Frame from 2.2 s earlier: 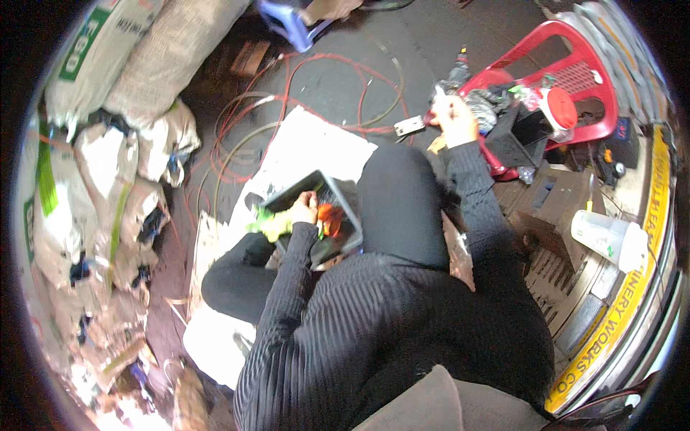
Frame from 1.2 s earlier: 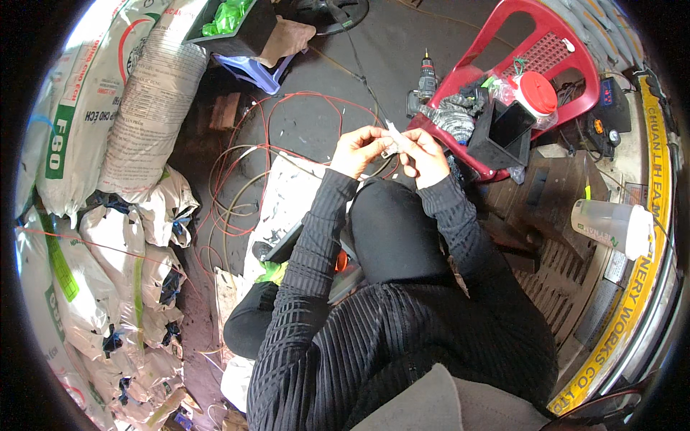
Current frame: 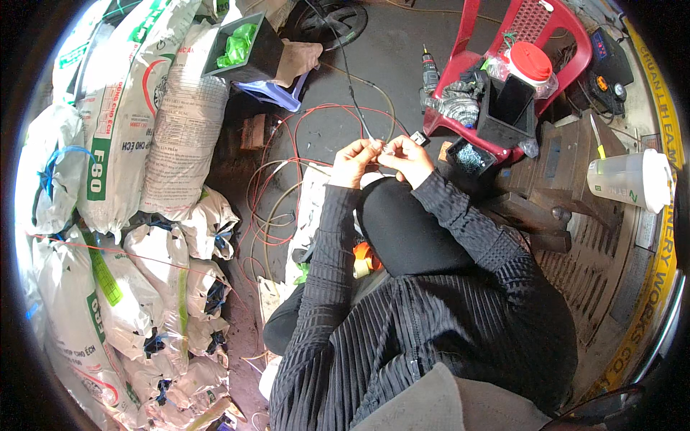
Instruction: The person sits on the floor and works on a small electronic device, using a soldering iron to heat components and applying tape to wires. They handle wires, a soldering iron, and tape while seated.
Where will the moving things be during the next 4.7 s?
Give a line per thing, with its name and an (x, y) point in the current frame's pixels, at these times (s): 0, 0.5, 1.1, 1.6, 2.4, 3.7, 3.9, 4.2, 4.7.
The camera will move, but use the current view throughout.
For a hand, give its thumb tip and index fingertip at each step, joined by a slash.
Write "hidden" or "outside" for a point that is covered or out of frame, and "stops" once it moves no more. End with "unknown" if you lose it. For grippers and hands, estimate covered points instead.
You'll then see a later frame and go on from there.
electric plug on black cord with white tape: (378, 149) (374, 148) (384, 140) (386, 140) (396, 128) (410, 131) (409, 135) (400, 148) (403, 149)
left hand: (376, 145)/(380, 147) (370, 137)/(374, 142) (380, 135)/(383, 140) (382, 145)/(385, 140) (377, 133)/(374, 122) (414, 132)/(411, 128) (404, 137)/(400, 134) (400, 147)/(394, 145) (404, 148)/(396, 146)
right hand: (381, 157)/(388, 153) (386, 155)/(384, 149) (394, 145)/(391, 142) (394, 145)/(393, 143) (398, 133)/(401, 135) (351, 173)/(345, 166) (355, 165)/(350, 160) (411, 186)/(408, 187) (420, 201)/(415, 205)

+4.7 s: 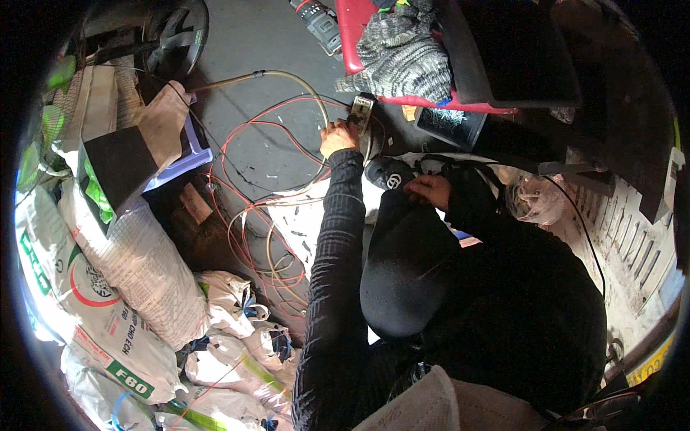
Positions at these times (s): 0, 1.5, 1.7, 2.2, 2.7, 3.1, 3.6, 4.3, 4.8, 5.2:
electric plug on black cord with white tape: (351, 121) (362, 115) hidden hidden hidden hidden (354, 145) stops
grey knit work gloves: (401, 59) (401, 59) (401, 59) (401, 59) (404, 41) (388, 305) (279, 428) (292, 415) (292, 400) (313, 322)
left hand: (352, 124)/(342, 126) (359, 123)/(351, 125) (356, 119)/(351, 124) (362, 125)/(357, 125) (424, 110)/(409, 73) (369, 300)/(309, 306) outside/(256, 426) (274, 420)/(267, 404) (274, 408)/(276, 383) (300, 333)/(286, 324)
right hand: (409, 187)/(406, 188) (404, 189)/(403, 189) (405, 190)/(403, 190) (403, 190)/(401, 190) (434, 138)/(396, 159) (544, 188)/(391, 188) (304, 425)/(280, 421) (286, 416)/(272, 417) (318, 393)/(293, 388) (359, 329)/(351, 321)

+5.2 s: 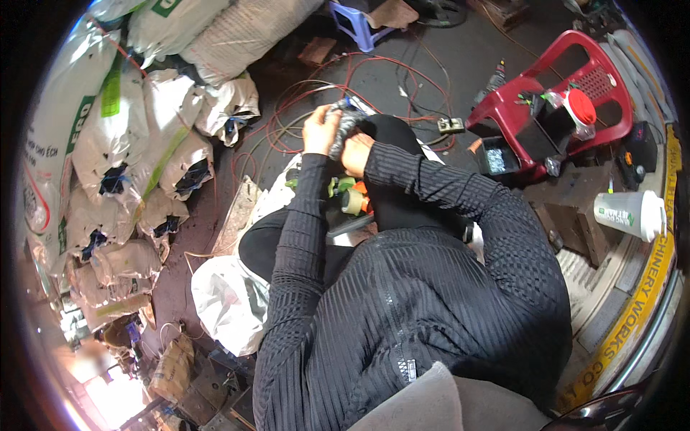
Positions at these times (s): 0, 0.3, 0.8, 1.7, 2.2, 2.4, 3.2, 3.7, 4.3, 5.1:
grey knit work gloves: (345, 126) (377, 107) (386, 117) (508, 97) stops
roll of clear packing tape: (351, 201) (351, 201) (351, 201) (351, 201) (360, 202) (359, 201) (347, 200) (340, 215) (341, 196) (345, 160)
green utility knife: hidden hidden hidden hidden hidden hidden hidden (332, 221) (338, 218) (347, 214)
left hand: (340, 114)/(334, 106) (351, 85)/(372, 98) (348, 84)/(408, 79) (341, 208)/(337, 205) (359, 213)/(352, 204) (358, 211)/(351, 203) (342, 196)/(340, 194) (322, 210)/(317, 207) (324, 220)/(315, 220) (333, 219)/(323, 217)
right hand: (350, 169)/(351, 161) (372, 112)/(382, 89) (405, 104)/(414, 87) (389, 102)/(384, 90) (376, 191)/(372, 186) (371, 191)/(367, 184) (367, 191)/(344, 172) (352, 209)/(327, 188) (357, 176)/(336, 157) (366, 138)/(357, 136)

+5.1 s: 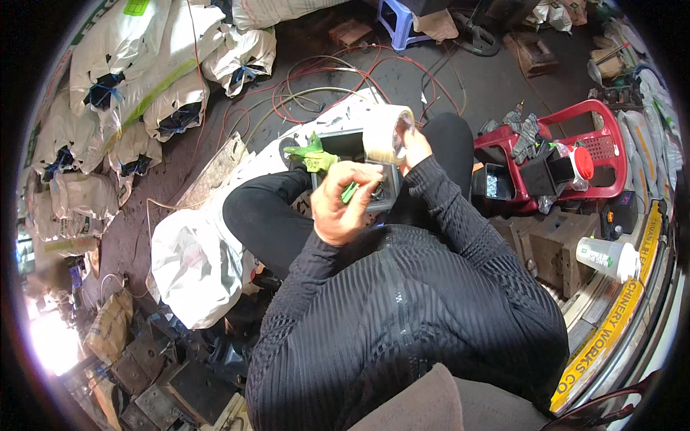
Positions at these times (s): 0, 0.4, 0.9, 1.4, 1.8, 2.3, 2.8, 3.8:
roll of clear packing tape: (387, 134) (349, 165) (344, 168) (343, 171) (302, 172) (294, 159) (301, 150) (385, 141)
orange tape dispenser: (364, 179) (364, 179) (364, 179) (364, 179) (364, 179) (363, 184) (396, 120) (420, 144)
left hand: (375, 186)/(367, 180) (338, 142)/(330, 130) (309, 135)/(278, 115) (332, 172)/(322, 152) (274, 159)/(285, 152) (269, 142)/(280, 140) (275, 134)/(284, 125) (380, 120)/(385, 116)
right hand: (400, 122)/(390, 117) (357, 162)/(349, 151) (341, 142)/(335, 137) (325, 138)/(321, 138) (348, 139)/(349, 127) (372, 185)/(362, 170) (427, 127)/(423, 92) (401, 193)/(395, 185)

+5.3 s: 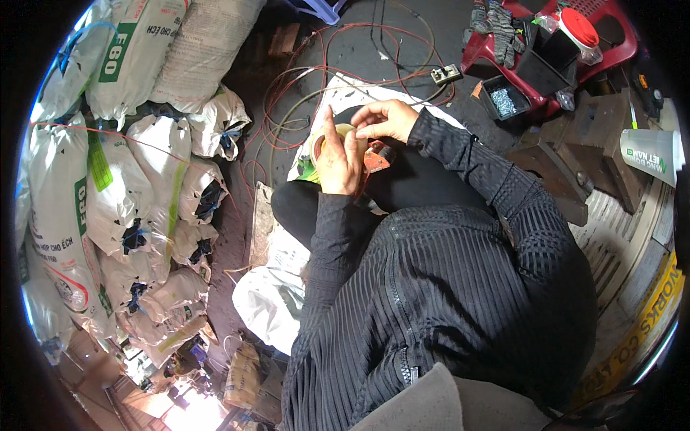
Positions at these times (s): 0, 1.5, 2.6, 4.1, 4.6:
orange tape dispenser: (364, 154) (350, 151) (341, 161) (339, 153) (345, 155)
left hand: (356, 134)/(323, 109) (363, 171)/(342, 141) (349, 179)/(330, 152) (340, 172)/(332, 147) (358, 175)/(342, 151)
right hand: (362, 135)/(357, 122) (373, 108)/(365, 111) (359, 146)/(352, 142) (361, 140)/(348, 138) (376, 143)/(351, 140)

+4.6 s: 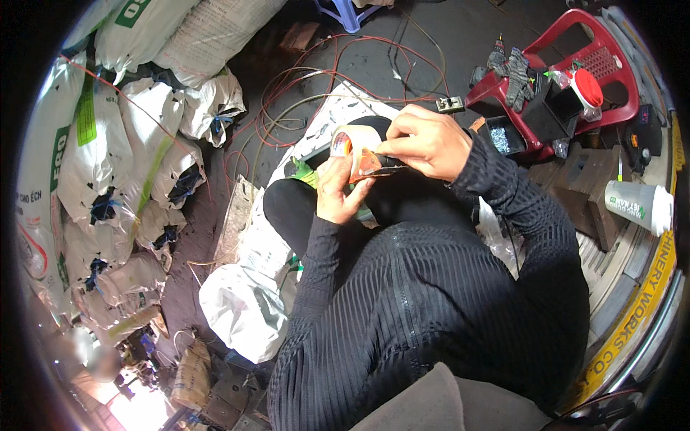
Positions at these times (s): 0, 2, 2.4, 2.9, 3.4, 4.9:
roll of clear packing tape: (355, 147) (320, 152) hidden hidden hidden hidden
orange tape dispenser: (367, 162) (327, 146) (311, 191) (315, 164) (323, 154) outside
left hand: (369, 185)/(358, 157) (332, 146)/(315, 128) (297, 190)/(293, 179) (305, 159)/(298, 149) (316, 150)/(308, 139) outside
right hand: (404, 155)/(383, 147) (400, 160)/(387, 151) (483, 137)/(483, 138) (524, 169)/(527, 169) (531, 194)/(541, 188) (379, 70)/(362, 72)

